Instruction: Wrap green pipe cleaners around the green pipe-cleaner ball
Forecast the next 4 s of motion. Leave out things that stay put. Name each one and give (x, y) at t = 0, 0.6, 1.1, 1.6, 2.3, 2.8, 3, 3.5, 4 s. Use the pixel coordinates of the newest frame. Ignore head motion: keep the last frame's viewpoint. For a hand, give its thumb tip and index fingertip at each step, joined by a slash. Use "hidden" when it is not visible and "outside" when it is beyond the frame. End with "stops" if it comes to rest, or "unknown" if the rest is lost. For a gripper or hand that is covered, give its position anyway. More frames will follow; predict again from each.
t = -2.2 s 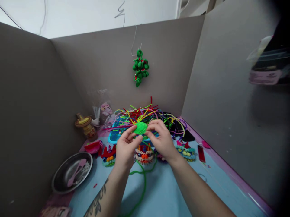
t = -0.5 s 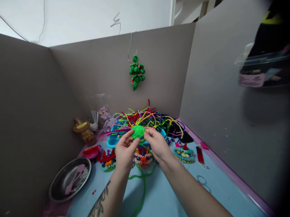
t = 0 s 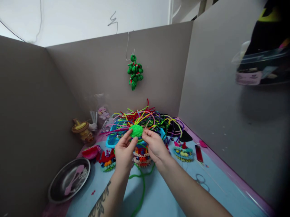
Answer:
green pipe-cleaner ball: (136, 131) (135, 130) (135, 133) (137, 133) (135, 133) (139, 132) (138, 132) (142, 132) (157, 180)
left hand: (138, 137)/(132, 129) (136, 137)/(130, 129) (132, 134)/(127, 127) (135, 136)/(130, 128) (132, 136)/(127, 126) (132, 137)/(132, 135) (133, 137)/(134, 140) (136, 140)/(137, 141) (135, 170)/(133, 172)
right hand: (140, 132)/(141, 136) (139, 132)/(139, 136) (138, 137)/(139, 139) (136, 138)/(136, 136) (140, 133)/(141, 133) (143, 131)/(142, 129) (142, 132)/(140, 131) (144, 128)/(144, 129) (156, 177)/(161, 179)

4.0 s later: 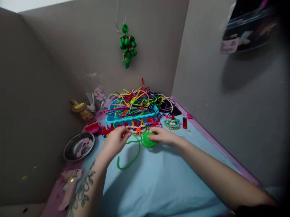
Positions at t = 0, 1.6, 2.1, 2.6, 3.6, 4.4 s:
green pipe-cleaner ball: (148, 139) (147, 145) (147, 145) (147, 145) (133, 129) (128, 129)
wavy green pipe cleaner: (134, 142) (134, 142) (129, 143) (176, 142) (161, 142) (139, 132)
right hand: (147, 137)/(151, 138) (147, 137)/(144, 133) (149, 133)/(144, 131) (183, 112)/(184, 112) (156, 125)/(156, 127) (136, 125)/(135, 127)

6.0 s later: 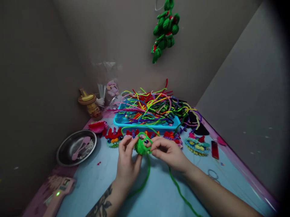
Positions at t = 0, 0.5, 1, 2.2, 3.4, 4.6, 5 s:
green pipe-cleaner ball: (143, 145) (144, 144) (138, 144) (145, 148) (148, 140) (143, 152) (145, 148)
wavy green pipe cleaner: (173, 179) (171, 177) (172, 176) (176, 181) (173, 177) (167, 179) (169, 181)
left hand: (138, 152)/(137, 138) (142, 149)/(138, 138) (133, 142)/(133, 139) (143, 150)/(141, 138) (141, 149)/(136, 138) (136, 144)/(137, 153) (134, 143)/(137, 143)
right hand: (151, 151)/(151, 152) (151, 151)/(150, 153) (155, 142)/(155, 144) (155, 145)/(156, 146) (164, 144)/(163, 144) (154, 147)/(155, 149) (154, 146)/(155, 148)

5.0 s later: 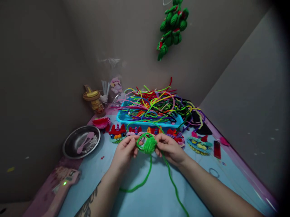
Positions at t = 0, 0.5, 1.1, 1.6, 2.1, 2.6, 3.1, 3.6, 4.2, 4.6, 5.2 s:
green pipe-cleaner ball: (148, 144) (148, 145) (147, 139) (144, 139) (146, 145) (145, 142) (146, 142) (147, 145) (146, 141) (146, 142) (145, 139)
wavy green pipe cleaner: (171, 176) (169, 175) (168, 176) (170, 176) (179, 182) (176, 182) (176, 179) (176, 182) (172, 181) (171, 180) (167, 181)
left hand: (137, 138)/(140, 140) (140, 140)/(137, 148) (144, 145)/(143, 143) (142, 142)/(139, 145) (143, 150)/(147, 147) (146, 147)/(139, 137) (146, 146)/(140, 137) (150, 149)/(145, 141) (145, 145)/(142, 139) (144, 147)/(144, 139) (146, 146)/(142, 132)
right hand: (157, 143)/(158, 145) (157, 145)/(157, 145) (156, 145)/(157, 146) (159, 138)/(160, 141) (151, 152)/(150, 156) (152, 149)/(153, 152) (157, 142)/(154, 144) (157, 144)/(154, 147) (159, 140)/(156, 141) (156, 141)/(153, 142) (150, 148)/(150, 151)

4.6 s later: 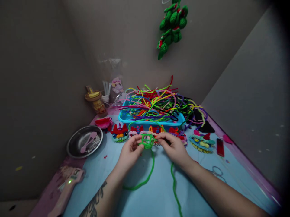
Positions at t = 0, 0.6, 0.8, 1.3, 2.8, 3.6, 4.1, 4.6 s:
wavy green pipe cleaner: (174, 177) (170, 179) (173, 184) (171, 182) (170, 184) (161, 182) (154, 182) (154, 183)
left hand: (146, 145)/(145, 138) (148, 145)/(144, 131) (144, 143)/(140, 129) (141, 141)/(138, 130) (148, 145)/(142, 140) (148, 145)/(142, 141) (149, 146)/(144, 142) (151, 147)/(146, 140)
right hand: (158, 140)/(155, 141) (152, 147)/(152, 149) (149, 157)/(148, 160) (152, 149)/(152, 151) (155, 145)/(153, 147) (153, 145)/(151, 145) (151, 145)/(156, 150) (153, 144)/(158, 151)

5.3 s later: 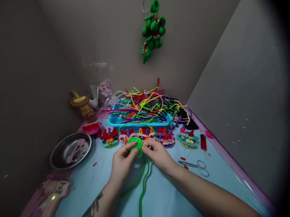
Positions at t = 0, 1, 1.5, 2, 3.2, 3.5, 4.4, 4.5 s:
green pipe-cleaner ball: (135, 146) (137, 149) (136, 147) (140, 149) (138, 144) (137, 144) (140, 150) (141, 150)
wavy green pipe cleaner: (145, 182) (148, 182) (158, 175) (176, 172) (170, 173) (170, 173) (150, 158) (150, 157)
left hand: (139, 149)/(136, 143) (139, 149)/(135, 144) (136, 146)/(131, 142) (139, 150)/(134, 144) (138, 146)/(132, 140) (138, 146)/(132, 140) (147, 159)/(144, 143) (147, 158)/(144, 144)
right hand: (142, 147)/(144, 153) (144, 149)/(141, 149) (145, 144)/(143, 146) (147, 147)/(146, 151) (144, 145)/(144, 149) (144, 145)/(144, 149) stops

